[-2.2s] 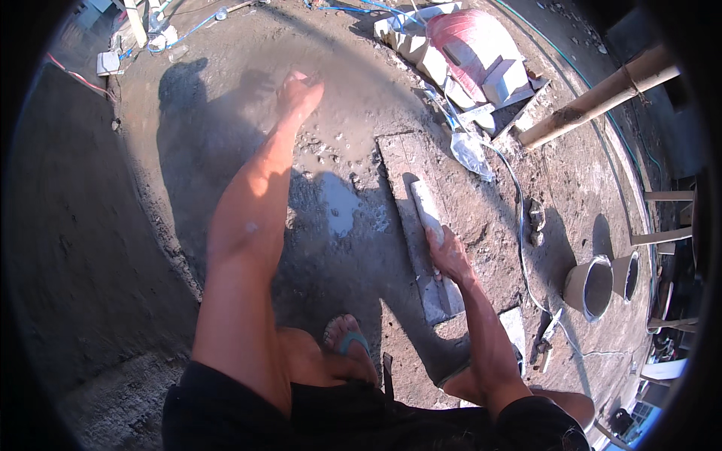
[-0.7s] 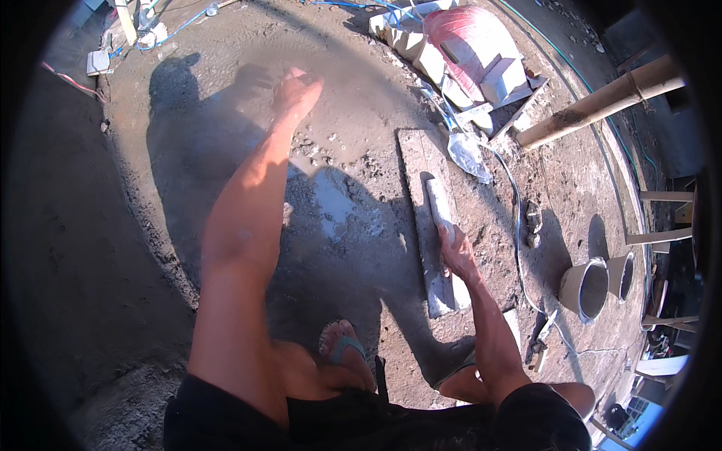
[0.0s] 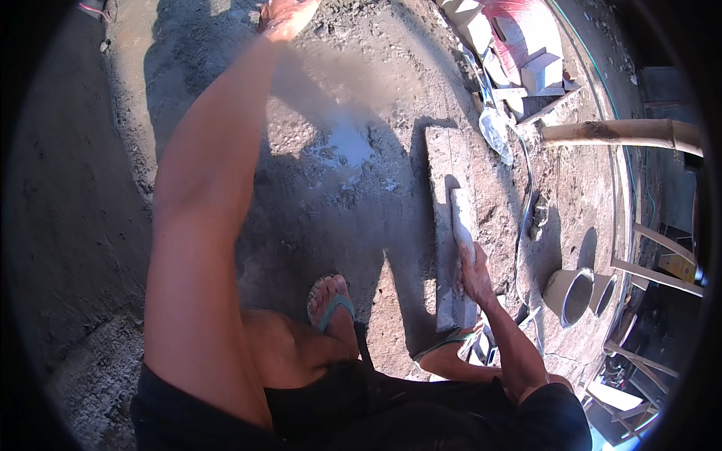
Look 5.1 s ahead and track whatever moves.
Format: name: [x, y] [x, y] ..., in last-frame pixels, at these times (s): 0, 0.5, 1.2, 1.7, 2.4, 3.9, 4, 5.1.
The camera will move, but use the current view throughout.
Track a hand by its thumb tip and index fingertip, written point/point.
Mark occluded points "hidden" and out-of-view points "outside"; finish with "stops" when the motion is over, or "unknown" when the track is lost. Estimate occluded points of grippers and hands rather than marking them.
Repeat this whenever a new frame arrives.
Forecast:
long wooden concrete float: [456, 228] [416, 204] [425, 208] [405, 139] [418, 136] [448, 189] [449, 204] [416, 295]
small pale stone piece: [271, 9] outside outside outside outside hidden hidden hidden
left hand: outside/[295, 5] [399, 6]/outside outside outside outside [377, 311]/[391, 275] [376, 343]/[391, 308] [383, 399]/[368, 386]
right hand: [463, 246]/[465, 245] [412, 251]/[429, 228] [433, 224]/[441, 221] [415, 154]/[425, 146] [421, 122]/[428, 127] [455, 215]/[459, 212] [459, 230]/[463, 223] [417, 306]/[421, 301]

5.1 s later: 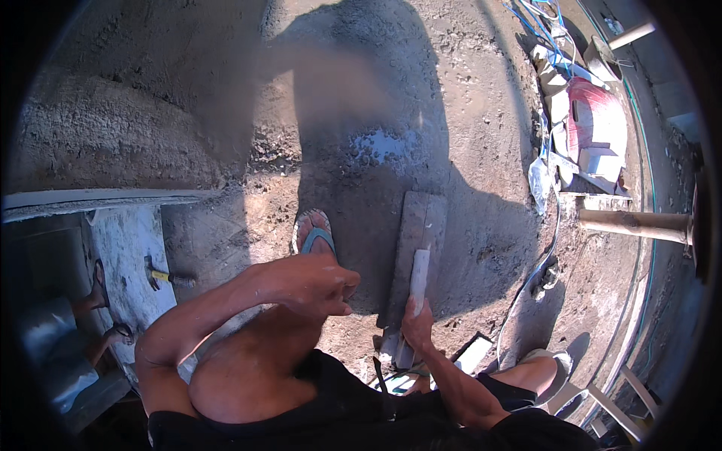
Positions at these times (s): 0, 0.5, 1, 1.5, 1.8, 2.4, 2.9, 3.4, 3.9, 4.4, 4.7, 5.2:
long wooden concrete float: [415, 280] [394, 281] [411, 248] [407, 194] [411, 213] [404, 166] [395, 184] [395, 203] [404, 161] [395, 130] [409, 146] [456, 104]
left hand: [349, 309]/[343, 290] [359, 305]/[354, 302] [349, 299]/[346, 299] [342, 300]/[340, 300] [340, 305]/[338, 305] [337, 306]/[335, 305] [334, 306]/[332, 305] [334, 306]/[332, 304] [333, 304]/[330, 303] stops
right hand: [411, 288]/[415, 290] [396, 300]/[405, 298] [410, 263]/[418, 265] [407, 202]/[416, 208] [414, 229]/[419, 236] [410, 189]/[417, 194] [396, 199]/[406, 204] [394, 202]/[405, 209] [404, 162]/[414, 168] [393, 109]/[405, 123] [408, 137]/[421, 142] [451, 96]/[453, 116]

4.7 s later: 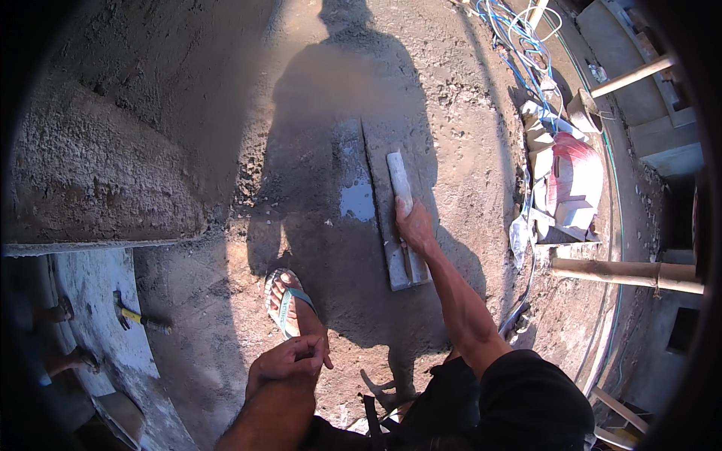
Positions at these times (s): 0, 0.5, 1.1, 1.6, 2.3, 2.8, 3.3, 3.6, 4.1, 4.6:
long wooden concrete float: [399, 201] [447, 160] [430, 216] [452, 165] [448, 207] [479, 167] [473, 153] [481, 176] [479, 118] [479, 128]
left hand: [325, 367]/[320, 364] [323, 365]/[318, 362] [341, 327]/[333, 323] [293, 114]/[284, 101] [297, 90]/[292, 76] [292, 93]/[288, 79] stops
right hand: [401, 193]/[410, 197] [444, 152]/[442, 171] [433, 222]/[438, 227] [454, 160]/[460, 173] [450, 212]/[450, 224] [483, 172]/[484, 185] [480, 143]/[487, 158] [478, 179]/[482, 192] [481, 110]/[486, 126] [480, 126]/[484, 141]

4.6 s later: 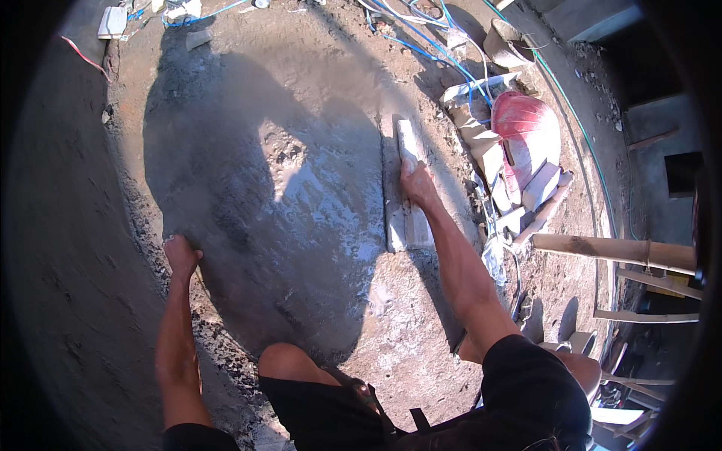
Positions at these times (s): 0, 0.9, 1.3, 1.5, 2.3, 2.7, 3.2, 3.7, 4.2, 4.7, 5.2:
long wooden concrete float: [406, 169] [428, 128] [404, 140] [415, 206] [384, 117] [416, 163] [369, 168] [405, 141] [447, 255] [353, 181] [364, 278]
right hand: [407, 172]/[417, 178] [425, 126]/[442, 126] [408, 153]/[423, 155] [415, 211]/[424, 213] [382, 118]/[401, 122] [414, 161]/[430, 162] [372, 169]/[386, 168] [406, 146]/[426, 144] [445, 266]/[456, 266] [344, 185]/[357, 191] [374, 309]/[385, 296]

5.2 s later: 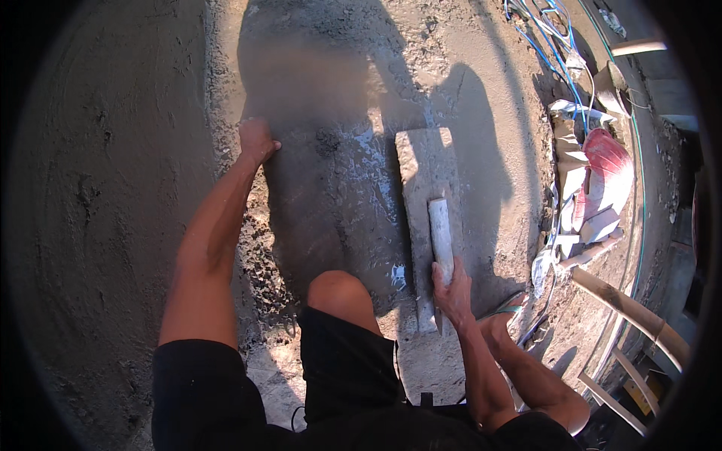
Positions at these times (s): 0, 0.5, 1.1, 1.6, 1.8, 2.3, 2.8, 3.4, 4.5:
long wooden concrete float: [435, 231] [376, 205] [377, 145] [398, 109] [383, 84] [453, 49] [428, 57] [476, 73] [481, 57]
left hand: [278, 144]/[263, 133] [265, 149]/[257, 129] [266, 148]/[257, 119] [259, 148]/[254, 122] [257, 149]/[254, 123] [260, 165]/[250, 126] [262, 160]/[251, 125] [257, 162]/[247, 125] [261, 170]/[245, 129]
right hand: [435, 266]/[446, 258] [380, 222]/[396, 216] [381, 154]/[399, 151] [394, 98]/[401, 109] [384, 77]/[400, 78] [450, 52]/[466, 53] [427, 55]/[427, 77] [477, 70]/[491, 77] [480, 54]/[496, 62]

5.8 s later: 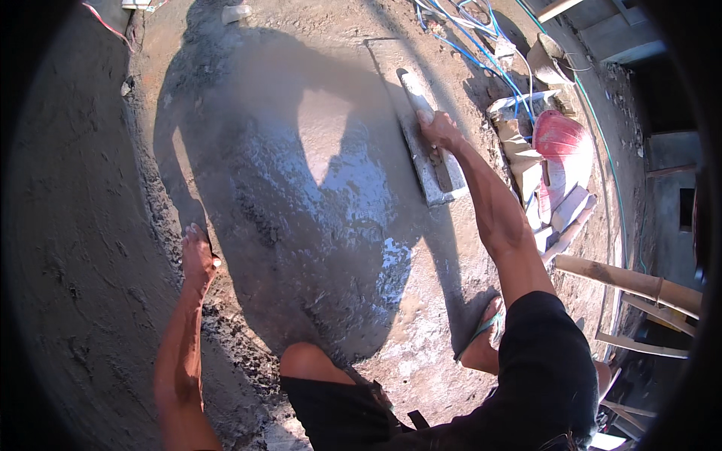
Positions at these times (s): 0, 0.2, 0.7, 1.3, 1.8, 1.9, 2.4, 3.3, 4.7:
long wooden concrete float: [420, 120] [451, 156] [370, 104] [462, 189] [410, 196] [389, 173] [403, 173] [612, 109] [333, 158]
left hand: [214, 260]/[193, 226] [215, 256]/[195, 224] [217, 257]/[195, 225] [211, 257]/[192, 223] [211, 257]/[194, 222] [209, 255]/[193, 222] [209, 250]/[190, 220] outside [609, 229]/[593, 237]
right hand: [421, 116]/[439, 122] [447, 153]/[462, 162] [369, 94]/[381, 104] [462, 189]/[474, 194] [407, 195]/[411, 206] [379, 166]/[378, 183] [402, 172]/[402, 165] [648, 178]/[623, 162] [357, 160]/[355, 149]

